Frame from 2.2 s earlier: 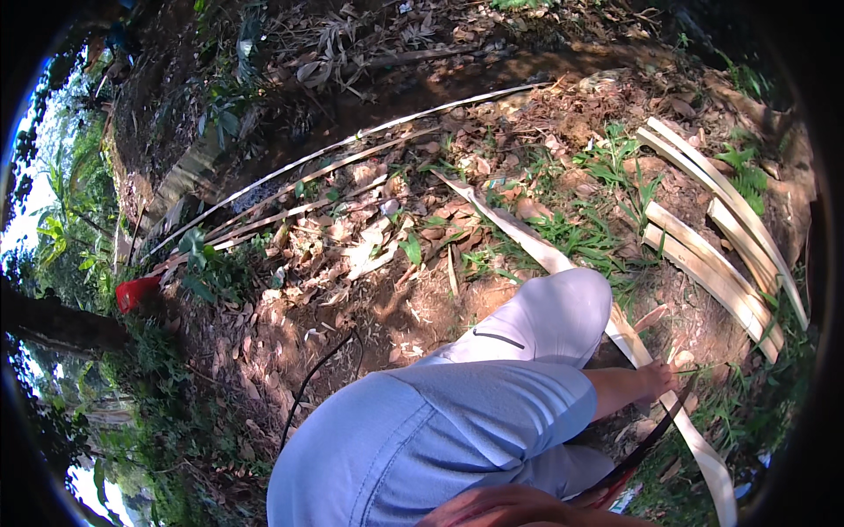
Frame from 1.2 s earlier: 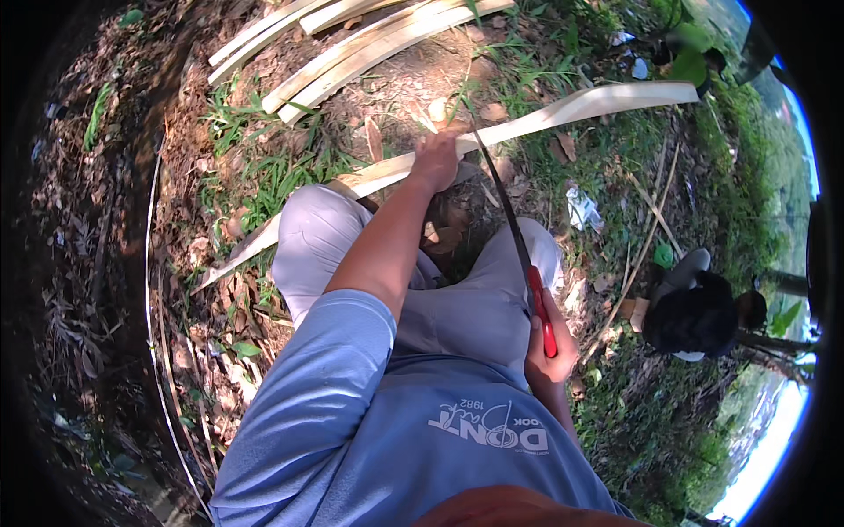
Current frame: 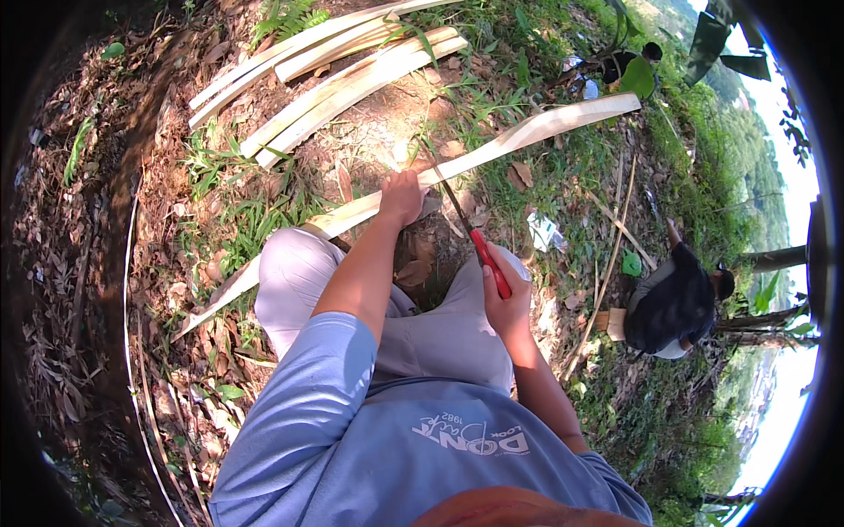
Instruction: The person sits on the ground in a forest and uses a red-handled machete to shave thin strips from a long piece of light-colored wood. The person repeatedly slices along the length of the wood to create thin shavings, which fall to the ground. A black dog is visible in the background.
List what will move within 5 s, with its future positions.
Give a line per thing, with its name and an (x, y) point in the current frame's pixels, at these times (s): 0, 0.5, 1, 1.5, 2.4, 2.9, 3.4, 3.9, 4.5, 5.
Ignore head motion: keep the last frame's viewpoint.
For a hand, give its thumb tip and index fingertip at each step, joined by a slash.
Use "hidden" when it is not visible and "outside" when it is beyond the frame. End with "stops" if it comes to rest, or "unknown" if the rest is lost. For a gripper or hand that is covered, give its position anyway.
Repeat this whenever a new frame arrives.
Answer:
red-handled hand saw: (471, 231) (472, 231) (473, 232) (469, 238) (472, 228) (500, 239) (469, 251) (460, 206) (487, 279) (456, 217)
long light-colored wood strip: (504, 144) (497, 143) (500, 146) (496, 147) (501, 144) (493, 145) (487, 150) (500, 147) stops
right hand: (487, 270)/(493, 245) (489, 271)/(494, 244) (485, 274)/(492, 246) (478, 280)/(483, 250) (477, 264)/(483, 236) (516, 280)/(521, 252) (479, 297)/(485, 266) (474, 239)/(479, 214) (500, 327)/(506, 300) (468, 252)/(473, 226)

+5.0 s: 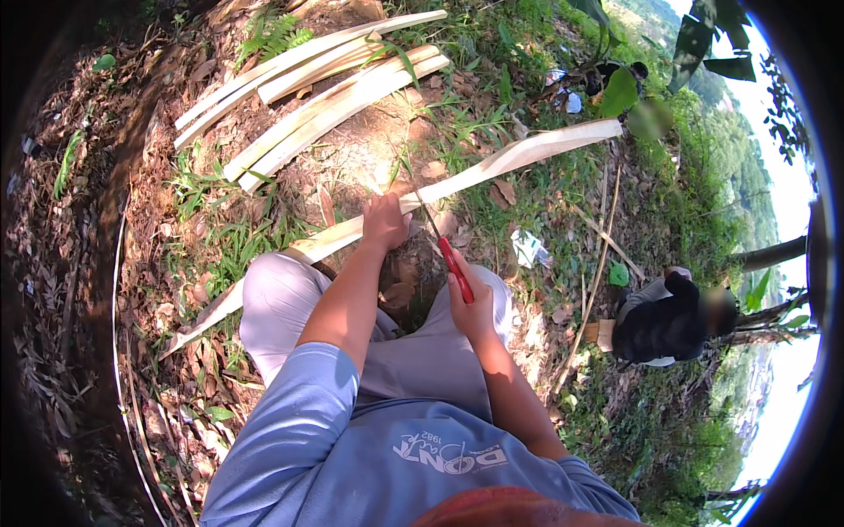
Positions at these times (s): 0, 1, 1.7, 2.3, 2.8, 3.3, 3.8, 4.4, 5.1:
red-handled hand saw: (440, 240) (448, 267) (428, 220) (455, 284) (436, 246) (464, 298) (439, 240) (443, 241) (446, 244)
left hand: (408, 218)/(395, 203) (391, 209)/(375, 200) (392, 209)/(376, 199) (407, 215)/(395, 207) (397, 212)/(382, 204) (397, 214)/(384, 205) (400, 213)/(388, 202) stops
right hand: (453, 275)/(458, 249) (449, 304)/(462, 270) (426, 257)/(430, 231) (459, 326)/(471, 292) (436, 291)/(444, 259) (468, 344)/(479, 310) (446, 277)/(452, 250) (454, 273)/(459, 247) (458, 278)/(461, 254)

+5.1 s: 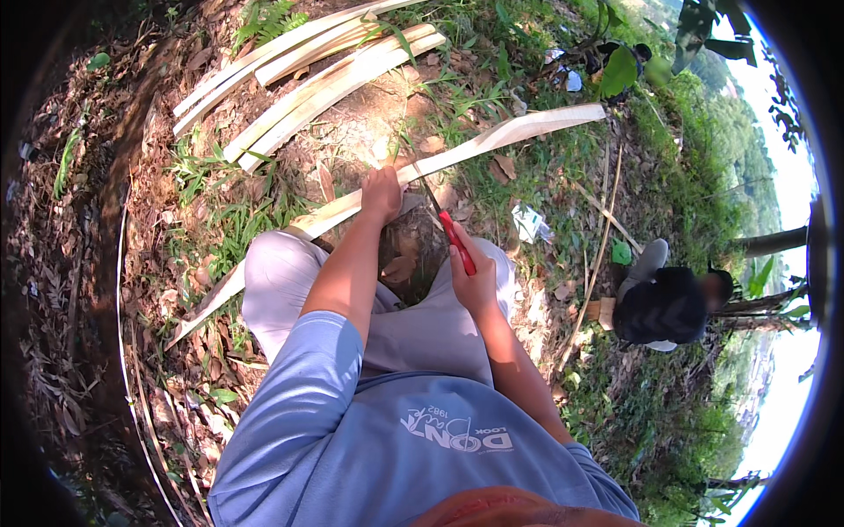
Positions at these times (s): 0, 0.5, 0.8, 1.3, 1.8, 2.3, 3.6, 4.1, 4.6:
red-handled hand saw: (442, 215) (454, 268) (463, 267) (448, 221) (445, 221) (429, 200) (545, 327) (535, 335) (537, 339)
long light-colored wood strip: (477, 145) (477, 142) (474, 144) (476, 147) (470, 147) (451, 157) (473, 153) (472, 151) (492, 138)
left hand: (401, 186)/(391, 177) (399, 185)/(390, 179) (399, 187)/(388, 181) (401, 189)/(387, 179) (395, 187)/(383, 179) (396, 189)/(382, 178) (461, 167)/(442, 150) (451, 174)/(435, 164) (463, 163)/(447, 153)
right hand: (455, 249)/(458, 224) (476, 311)/(477, 282) (477, 310)/(482, 281) (458, 261)/(464, 235) (452, 256)/(458, 226) (437, 235)/(442, 206) (552, 351)/(554, 344) (539, 358)/(542, 353) (539, 357)/(545, 349)

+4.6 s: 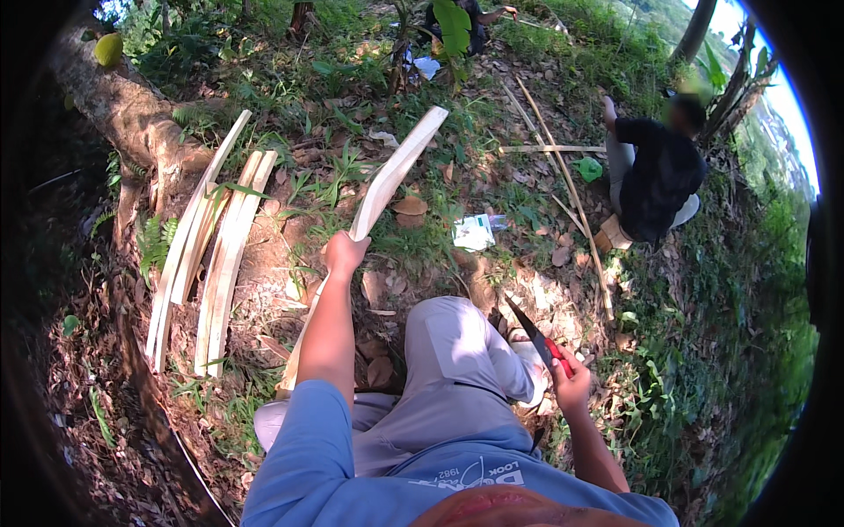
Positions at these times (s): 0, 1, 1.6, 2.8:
red-handled hand saw: (542, 344) (527, 339) (507, 326) (217, 326)
long light-colored wood strip: (377, 198) (290, 169) (197, 338) (215, 326)
left hand: (369, 241)/(352, 241) (271, 264)/(247, 263) (177, 379)/(167, 369) (191, 351)/(188, 341)
right hand: (553, 361)/(558, 346) (547, 359)/(546, 343) (535, 352)/(534, 331) (269, 389)/(245, 351)

